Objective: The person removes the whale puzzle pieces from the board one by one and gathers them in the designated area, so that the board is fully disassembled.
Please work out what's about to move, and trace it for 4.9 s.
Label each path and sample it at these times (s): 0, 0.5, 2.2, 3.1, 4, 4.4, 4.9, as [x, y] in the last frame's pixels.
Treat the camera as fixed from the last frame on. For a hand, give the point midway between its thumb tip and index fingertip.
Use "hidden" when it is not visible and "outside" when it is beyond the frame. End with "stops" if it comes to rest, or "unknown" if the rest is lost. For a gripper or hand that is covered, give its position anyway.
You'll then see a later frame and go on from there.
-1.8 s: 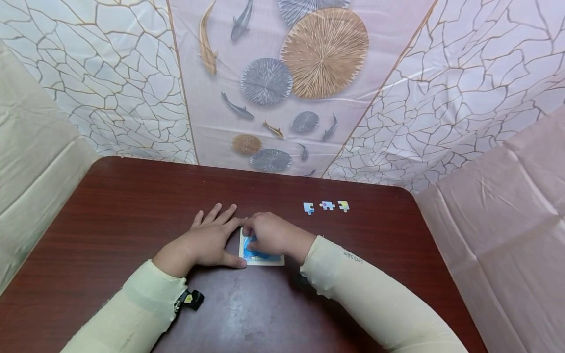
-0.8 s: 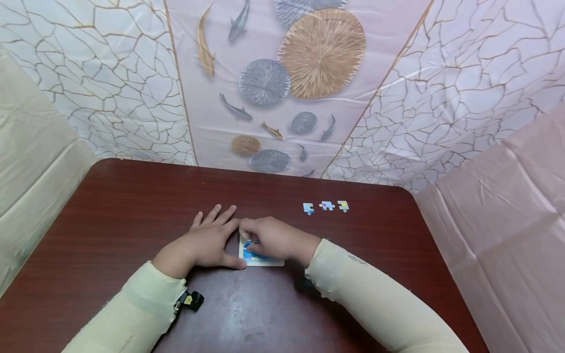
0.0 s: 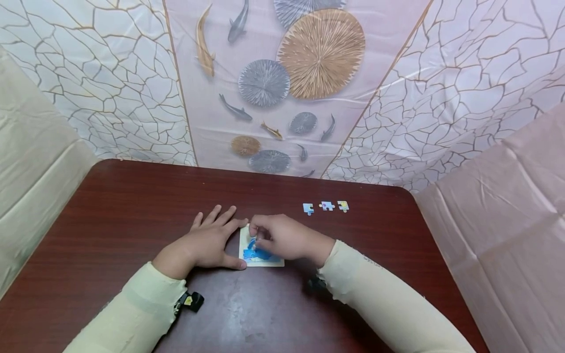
blue whale puzzle piece: [252, 242] [278, 236] [312, 228] [311, 227] hidden hidden [313, 228]
right hand: [261, 238] [285, 232] [318, 222] [319, 224] [299, 228] [283, 235] [270, 239]

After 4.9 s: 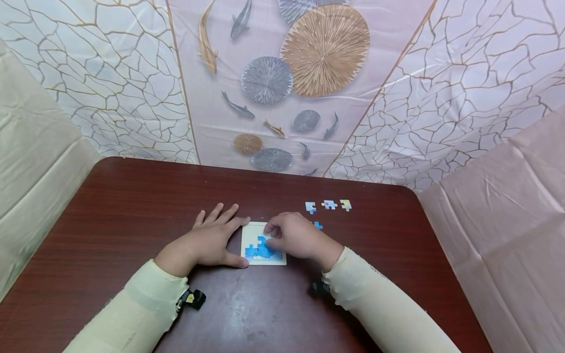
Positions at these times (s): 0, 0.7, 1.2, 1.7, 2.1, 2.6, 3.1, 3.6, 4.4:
blue puzzle piece with white tab: [262, 242] [263, 242] [263, 242] [263, 241] [264, 242] [264, 244] [264, 244] [266, 244] [293, 234]
right hand: [272, 238] [268, 239] [269, 239] [269, 239] [268, 241] [270, 245] [270, 242] [272, 240] [298, 229]

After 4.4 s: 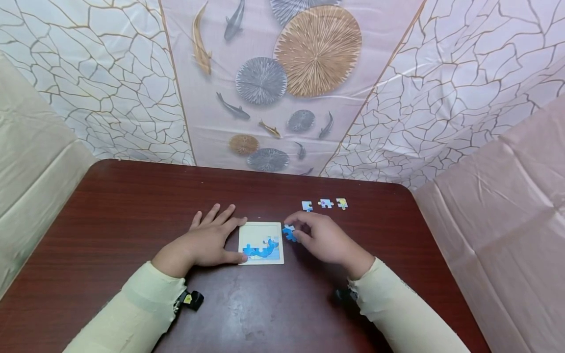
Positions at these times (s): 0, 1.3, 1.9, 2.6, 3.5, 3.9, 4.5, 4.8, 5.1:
blue puzzle piece with white tab: [290, 233] [331, 223] [330, 223] [330, 223] hidden hidden [330, 223] stops
right hand: [294, 228] [336, 218] [336, 219] [337, 219] [306, 221] [290, 228] [276, 238] stops

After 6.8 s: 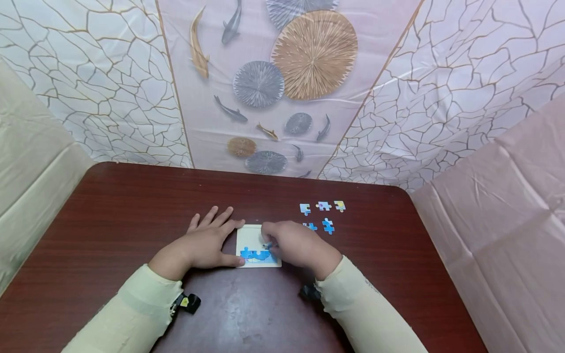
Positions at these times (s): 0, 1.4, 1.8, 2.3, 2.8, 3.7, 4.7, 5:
whale tail puzzle piece: [268, 245] [297, 232] [315, 229] [331, 226] [343, 223] stops
right hand: [277, 244] [305, 230] [322, 225] [338, 221] [348, 219] [349, 219] [346, 215] [336, 213]

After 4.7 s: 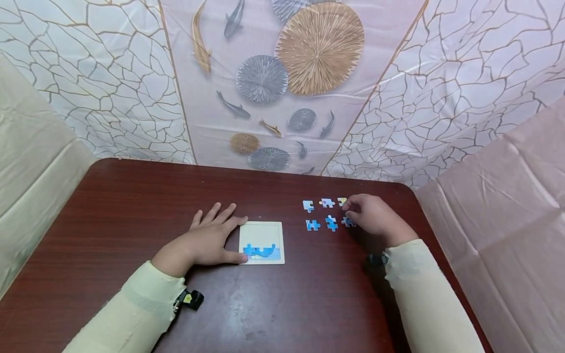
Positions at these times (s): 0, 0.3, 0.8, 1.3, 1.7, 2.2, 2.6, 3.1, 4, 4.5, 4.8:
blue corner puzzle piece: [249, 251] [249, 251] [249, 251] [249, 251] [249, 251] [248, 252] [248, 252] [248, 252] [249, 252] [252, 251] [263, 250]
right hand: [350, 212] [340, 211] [305, 223] [273, 236] [257, 246] [252, 251] [252, 251] [253, 251] [255, 250] [260, 247] [270, 243]

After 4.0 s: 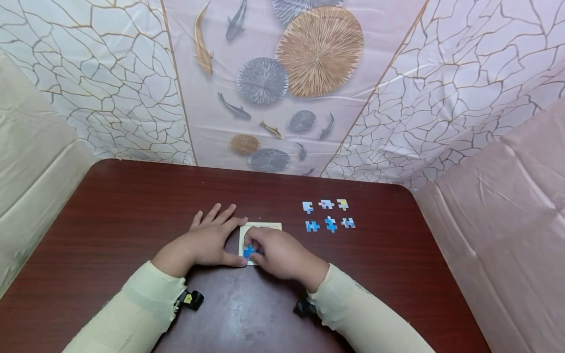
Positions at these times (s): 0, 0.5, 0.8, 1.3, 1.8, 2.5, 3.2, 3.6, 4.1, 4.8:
blue corner puzzle piece: [249, 252] [252, 252] [263, 250] [299, 240] [313, 244] [316, 244] [316, 243] [316, 244] hidden hidden
right hand: [255, 250] [260, 247] [270, 244] [303, 234] [318, 237] [322, 236] [322, 234] [318, 229] [291, 237] [274, 241]

